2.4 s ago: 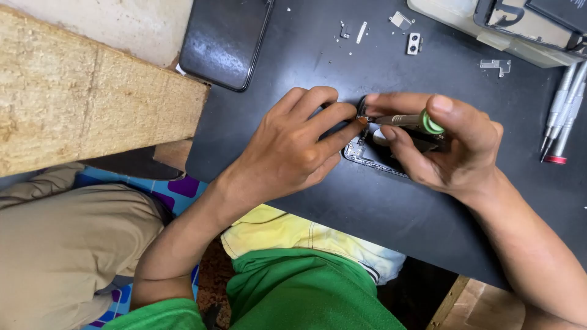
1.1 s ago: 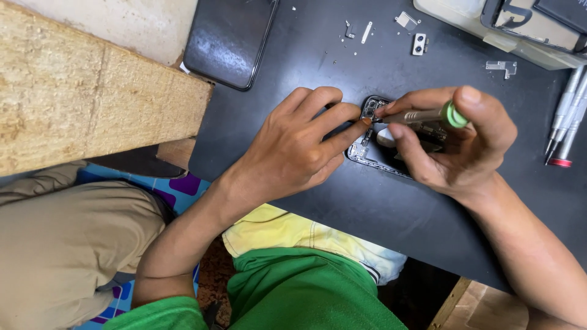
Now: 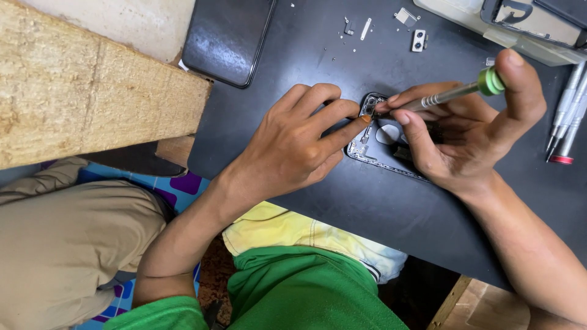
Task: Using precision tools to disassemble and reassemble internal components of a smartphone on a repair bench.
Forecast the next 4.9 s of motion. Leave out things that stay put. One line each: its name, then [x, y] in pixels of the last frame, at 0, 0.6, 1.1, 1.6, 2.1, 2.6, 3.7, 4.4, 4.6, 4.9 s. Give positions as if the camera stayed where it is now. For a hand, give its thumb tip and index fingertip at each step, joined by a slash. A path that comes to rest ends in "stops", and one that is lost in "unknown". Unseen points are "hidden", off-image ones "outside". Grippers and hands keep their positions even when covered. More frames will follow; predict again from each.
silver precision screwdriver with green cap: [433, 100] [435, 107] [433, 105] [433, 103] [488, 79] [573, 134] outside stops
metal tweezers: hidden hidden hidden hidden hidden outside [476, 137] [427, 121] stops
left hand: [340, 137]/[365, 119] [341, 136]/[364, 120] [339, 135]/[363, 120] [339, 135]/[364, 119] [340, 138]/[365, 122] [359, 132]/[398, 117] [341, 127]/[378, 112] [338, 126]/[378, 108] stops
right hand: [402, 105]/[511, 68] [401, 108]/[513, 91] [401, 109]/[510, 91] [402, 109]/[505, 80] [449, 78]/outside [567, 163]/[573, 145] [478, 153]/[480, 126] [434, 132]/[433, 114] stops

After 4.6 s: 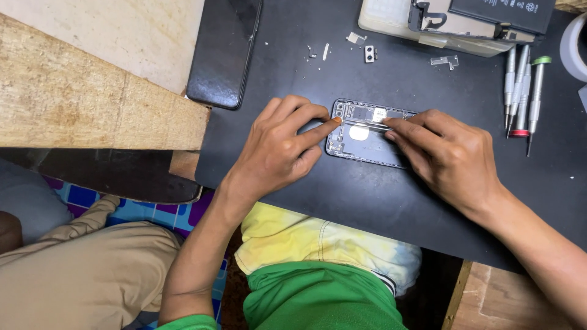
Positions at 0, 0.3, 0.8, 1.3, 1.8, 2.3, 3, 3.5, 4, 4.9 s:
metal tweezers: [387, 127] [386, 127] [387, 126] [391, 138] [382, 151] stops
right hand: [396, 133]/[390, 121] [395, 132]/[390, 120] [397, 131]/[390, 120] [400, 142]/[394, 131] [392, 152]/[385, 145] [390, 150]/[383, 144] [390, 152]/[382, 143] [391, 151]/[382, 143] stops

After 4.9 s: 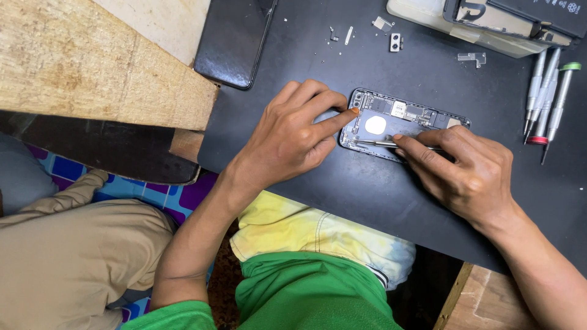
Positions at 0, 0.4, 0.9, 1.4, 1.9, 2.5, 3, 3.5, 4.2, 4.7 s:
silver precision screwdriver with green cap: [557, 112] [557, 112] [557, 112] [557, 112] [557, 112] [557, 112] [557, 112] [557, 112] [433, 115] [397, 130]
metal tweezers: [397, 145] [397, 145] [397, 145] [398, 145] [397, 145] [406, 143] outside outside [575, 122] [575, 122]
left hand: [330, 130]/[354, 111] [331, 130]/[356, 112] [331, 131]/[355, 112] [331, 131]/[355, 112] [329, 131]/[355, 113] [331, 131]/[355, 112] [346, 136]/[375, 114] [351, 133]/[376, 113] [336, 130]/[358, 116] [335, 141]/[345, 135]
right hand: [406, 142]/[400, 136] [406, 143]/[401, 136] [408, 143]/[400, 137] [407, 144]/[403, 137] [407, 145]/[401, 140] [420, 139]/[418, 132] outside [577, 112]/outside [417, 125]/[477, 90] [383, 139]/[441, 124]

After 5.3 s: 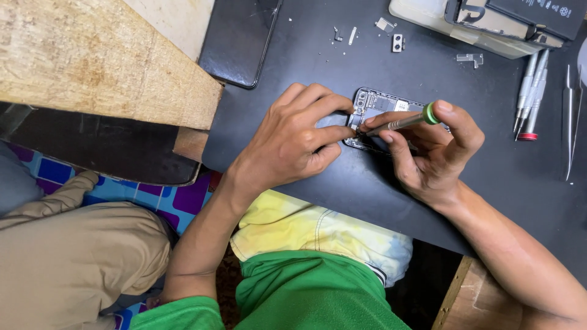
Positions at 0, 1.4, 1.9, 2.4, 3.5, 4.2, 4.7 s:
silver precision screwdriver with green cap: [395, 125] [382, 131] [381, 134] [396, 129] [392, 130] [569, 118] [543, 116]
metal tweezers: [569, 119] [569, 119] [569, 119] [569, 119] [569, 119] [569, 119] outside
left hand: [337, 138]/[348, 133] [338, 140]/[346, 135] [339, 140]/[347, 135] [337, 141]/[345, 135] [336, 140]/[346, 134] [357, 141]/[377, 132] [344, 138]/[363, 129]
right hand: [381, 134]/[439, 113] [372, 143]/[415, 124] [365, 142]/[403, 128] [375, 137]/[440, 124] [370, 142]/[436, 122] [564, 131]/[577, 118] [570, 127]/[586, 121]

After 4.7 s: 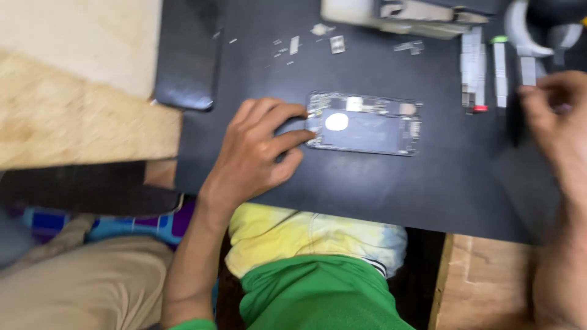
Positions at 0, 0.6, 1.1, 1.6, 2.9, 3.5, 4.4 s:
metal tweezers: [529, 84] [322, 141] [312, 134] [312, 136] [322, 138] [364, 132] [480, 111]
left hand: [296, 145]/[312, 134] [293, 151]/[303, 139] [293, 150]/[303, 142] [293, 150]/[303, 142] [292, 152]/[302, 142] [294, 151]/[305, 140] [302, 146]/[319, 133]
right hand: [529, 89]/[543, 80] [364, 152]/[357, 139] [361, 146]/[355, 136] [360, 146]/[352, 138] [366, 146]/[358, 134] [394, 139]/[391, 128] [511, 83]/[521, 80]

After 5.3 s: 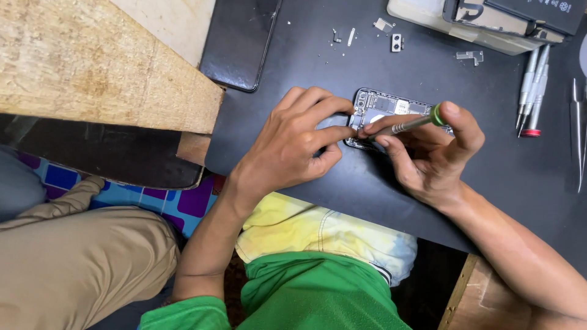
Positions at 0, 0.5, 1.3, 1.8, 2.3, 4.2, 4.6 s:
silver precision screwdriver with green cap: [398, 127] [396, 127] [395, 130] [392, 131] [406, 121] [548, 131] [548, 131]
metal tweezers: [578, 133] [578, 133] [578, 133] [578, 133] [578, 133] [584, 132] [403, 148]
right hand: [378, 140]/[446, 115] [376, 139]/[439, 115] [375, 139]/[436, 122] [375, 139]/[434, 125] [382, 134]/[450, 104] [558, 147]/[553, 140] [408, 155]/[408, 141]

